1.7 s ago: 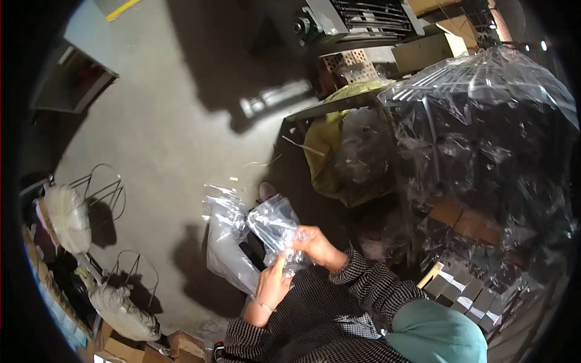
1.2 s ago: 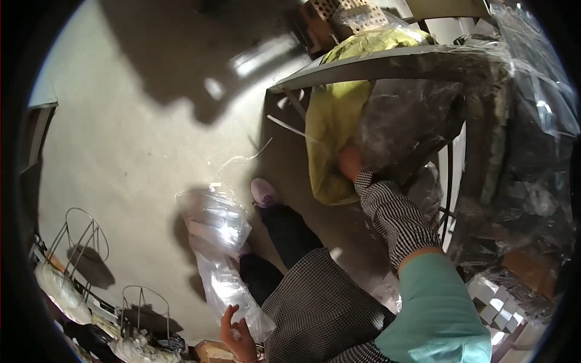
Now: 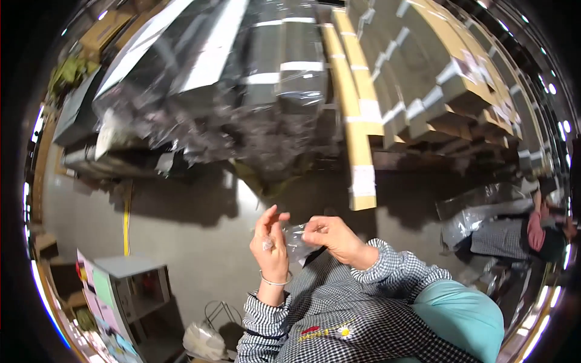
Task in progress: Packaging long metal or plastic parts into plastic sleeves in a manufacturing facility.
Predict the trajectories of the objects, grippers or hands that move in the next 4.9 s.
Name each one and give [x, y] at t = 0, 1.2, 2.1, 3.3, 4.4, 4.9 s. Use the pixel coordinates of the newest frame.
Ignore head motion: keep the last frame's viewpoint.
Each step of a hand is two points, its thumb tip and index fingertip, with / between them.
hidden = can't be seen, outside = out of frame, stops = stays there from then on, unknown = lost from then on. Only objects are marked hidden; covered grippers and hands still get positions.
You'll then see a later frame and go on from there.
bunch of clear plastic sleeves: [295, 243] [329, 206] [305, 186] [316, 242] [510, 175] [329, 216]
long strapped bundle of strips: [352, 118] [352, 118] [350, 104] [360, 208] hidden [432, 71]
clear plastic sleeve: hidden [351, 217] [347, 217] [344, 202] [503, 128] [439, 85]
left hand: [278, 221]/[274, 208] [338, 217]/[335, 222] [333, 181]/[331, 184] [336, 218]/[345, 205] [530, 259]/[544, 240] [414, 259]/[440, 236]
right hand: [306, 245]/[301, 240] [375, 213]/[376, 213] [366, 179]/[364, 178] [373, 183]/[374, 179] unknown

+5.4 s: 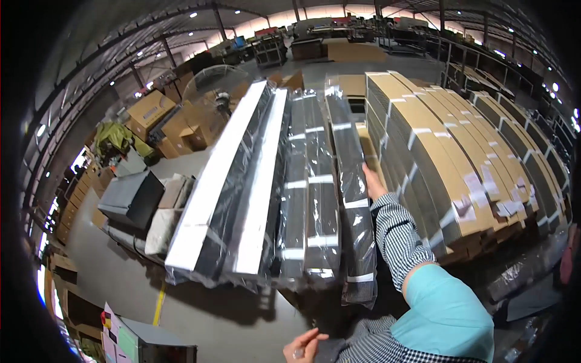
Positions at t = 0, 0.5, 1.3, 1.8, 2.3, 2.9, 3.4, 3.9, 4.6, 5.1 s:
bunch of clear plastic sleeves: [322, 349] [344, 325] outside [460, 357] [474, 349] [445, 350] [438, 341] [437, 351] [406, 354] outside
long strapped bundle of strips: [419, 136] [419, 136] [419, 136] [419, 136] [419, 136] [419, 136] [429, 208] [426, 241] [399, 289] [403, 330]
clear plastic sleeve: hidden hidden hidden hidden hidden [464, 335] [458, 319] [452, 339] [415, 324] [411, 334]
left hand: [316, 338]/[316, 328] [330, 318]/[328, 304] outside/[421, 345] [454, 327]/[458, 311] [465, 329]/[462, 331] [451, 332]/[453, 329] [445, 281]/[445, 280] [440, 303]/[438, 317] [400, 330]/[399, 314] [392, 344]/[400, 330]
right hand: [363, 162]/[354, 168] [386, 226]/[389, 211] outside/[427, 355] [486, 329]/[488, 327] [497, 329]/[490, 335] [484, 316]/[485, 313] [480, 268]/[479, 264] [472, 286]/[464, 289] [429, 304]/[428, 304] [426, 316]/[427, 314]

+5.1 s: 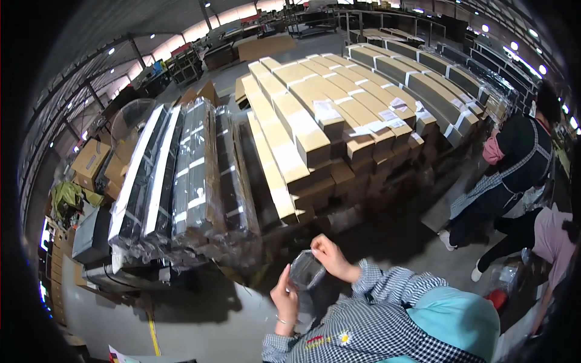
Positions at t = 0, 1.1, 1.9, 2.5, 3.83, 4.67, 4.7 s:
bunch of clear plastic sleeves: [304, 309] [208, 301] [251, 281] hidden [452, 321] [461, 330] [454, 332]
long strapped bundle of strips: [307, 270] [233, 163] [222, 159] stops
long strapped bundle of strips: [292, 113] [292, 113] [289, 101] [380, 188] [555, 244] stops
clear plastic sleeve: [307, 270] [233, 168] [223, 164] stops
left hand: [292, 283]/[290, 266] [190, 289]/[182, 278] [227, 266]/[226, 255] [333, 281]/[333, 264] [473, 299]/[475, 298] [458, 313]/[456, 303] [449, 313]/[447, 302]
right hand: [314, 249]/[315, 247] [228, 137]/[235, 131] [297, 139]/[304, 121] [316, 307]/[323, 273] [453, 323]/[448, 321] [475, 307]/[473, 303] [471, 305]/[468, 301]

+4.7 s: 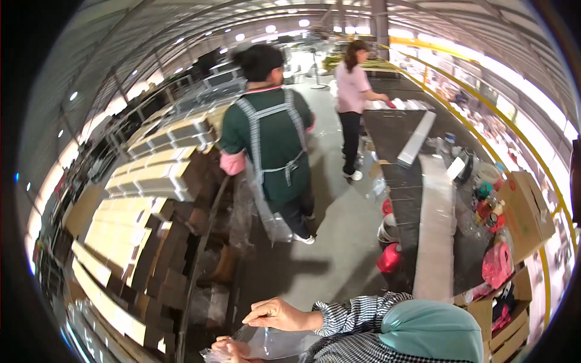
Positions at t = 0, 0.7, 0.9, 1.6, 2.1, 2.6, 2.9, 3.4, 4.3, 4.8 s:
bunch of clear plastic sleeves: [272, 347] outside outside outside [176, 356] outside outside outside outside outside
long strapped bundle of strips: [107, 304] [107, 304] [107, 304] [90, 328] [107, 310] [138, 334] outside outside [107, 343] [105, 341]
clear plastic sleeve: hidden [197, 357] [185, 342] [172, 348] [205, 339] [201, 351] outside outside [112, 344] [106, 341]
left hand: [233, 345]/[228, 338] outside [161, 353]/[160, 345] [134, 346]/[135, 345] [170, 345]/[177, 348] outside outside outside unknown
right hand: [253, 323]/[251, 320] [178, 344]/[177, 339] [168, 322]/[165, 321] [139, 315]/[142, 316] [184, 323]/[183, 324] [177, 339]/[179, 342] [185, 359]/[186, 359] outside/[161, 353] [88, 325]/[92, 328] [84, 334]/[80, 323]

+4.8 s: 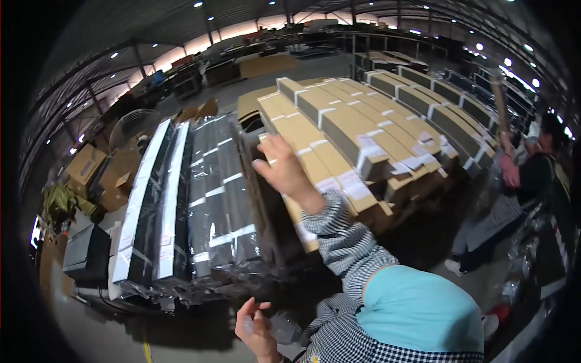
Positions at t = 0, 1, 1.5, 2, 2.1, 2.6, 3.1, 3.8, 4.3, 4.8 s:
bunch of clear plastic sleeves: [283, 327] [418, 330] [439, 315] [456, 302] [457, 301] [460, 307] [408, 311] [410, 294] hidden hidden
long strapped bundle of strips: [331, 123] [331, 123] [331, 123] [331, 123] [331, 123] [331, 123] [331, 123] [324, 186] [320, 200] [287, 220]
clear plastic sleeve: hidden hidden hidden hidden hidden hidden [406, 284] [361, 266] [356, 271] [366, 296]
left hand: [255, 311]/[253, 300] [438, 319]/[428, 293] [455, 301]/[438, 275] [455, 286]/[442, 279] [445, 287]/[432, 286] [428, 297]/[431, 299] [401, 298]/[408, 289] [394, 242]/[386, 239] [395, 269]/[397, 266] [377, 290]/[367, 282]
right hand: [256, 164]/[262, 147] [407, 330]/[407, 319] [440, 308]/[444, 300] [460, 283]/[457, 281] [463, 283]/[463, 273] [481, 283]/[473, 292] [441, 272]/[443, 269] [417, 223]/[415, 221] [404, 238]/[399, 247] [386, 267]/[383, 264]

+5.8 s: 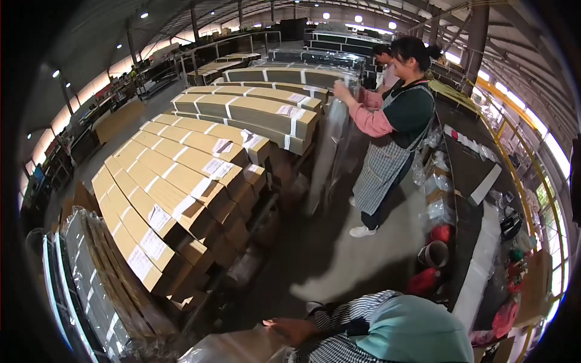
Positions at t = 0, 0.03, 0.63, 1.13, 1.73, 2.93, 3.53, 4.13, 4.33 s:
bunch of clear plastic sleeves: hidden hidden hidden outside hidden outside [199, 356] [226, 357] outside
long strapped bundle of strips: [231, 349] [230, 352] [80, 282] [97, 324] [83, 305] stops
long strapped bundle of strips: [123, 231] [123, 231] [123, 231] [123, 231] [123, 231] [134, 281] [139, 274] stops
clear plastic sleeve: [231, 347] [230, 350] [82, 277] [100, 320] [85, 308] stops
left hand: outside/[229, 361] outside outside unknown
right hand: [285, 346]/[264, 320] [286, 347]/[265, 323] [99, 324]/[88, 278] [59, 275]/[63, 276] [62, 282]/[64, 278] [168, 335]/[170, 327] [188, 330]/[182, 328] [214, 331]/[228, 337] [223, 336]/[237, 339]

